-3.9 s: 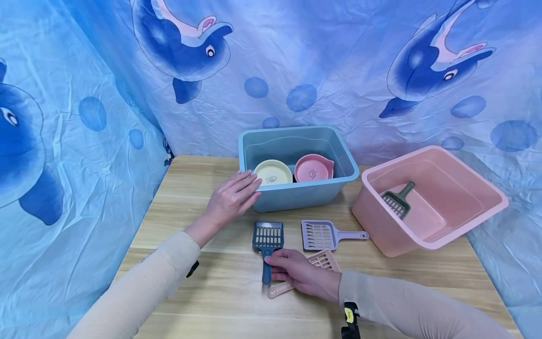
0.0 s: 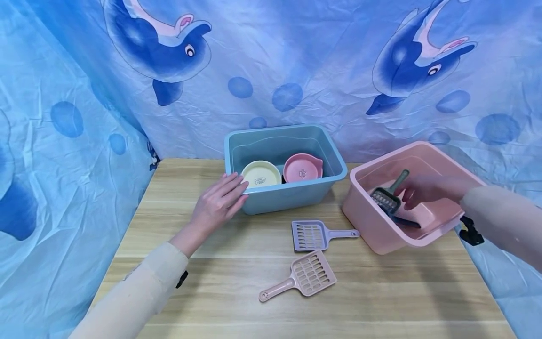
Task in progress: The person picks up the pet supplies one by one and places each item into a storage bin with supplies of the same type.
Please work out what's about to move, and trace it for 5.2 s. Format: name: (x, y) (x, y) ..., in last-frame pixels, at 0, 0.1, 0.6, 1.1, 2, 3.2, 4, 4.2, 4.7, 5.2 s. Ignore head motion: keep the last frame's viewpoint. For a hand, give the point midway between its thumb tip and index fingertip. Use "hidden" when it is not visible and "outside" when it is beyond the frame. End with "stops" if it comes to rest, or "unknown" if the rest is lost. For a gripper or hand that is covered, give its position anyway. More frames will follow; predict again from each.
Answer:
lavender litter scoop: (319, 235) (319, 235) (319, 235) (319, 235) (319, 235) (320, 235) (319, 235) (318, 235) (317, 232) (307, 226)
right hand: (393, 201) (394, 201) (368, 191) (336, 216) (328, 234) (342, 243) (346, 233) (344, 230) (337, 222) (328, 211)

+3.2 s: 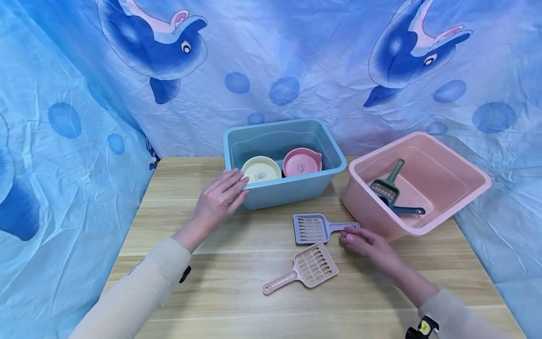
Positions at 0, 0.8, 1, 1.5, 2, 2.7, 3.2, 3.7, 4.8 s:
lavender litter scoop: (320, 228) (319, 228) (318, 227) (317, 225) (307, 219) (405, 154) (402, 182) (387, 194) (387, 194)
right hand: (343, 235) (346, 225) (344, 222) (337, 214) (328, 204) (433, 129) (406, 159) (403, 152) (320, 217)

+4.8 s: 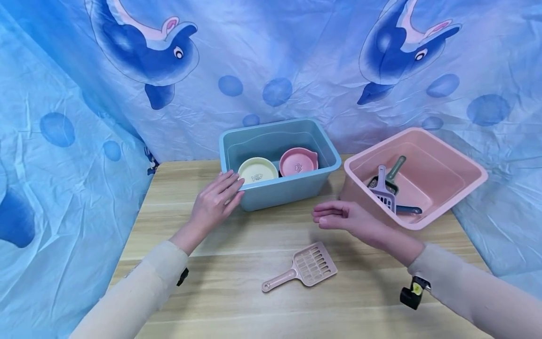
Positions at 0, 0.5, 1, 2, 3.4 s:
pale pink litter scoop: (305, 268) (305, 268) (305, 268) (305, 268) (367, 187)
right hand: (315, 216) (315, 228) (310, 243) (310, 265) (374, 185)

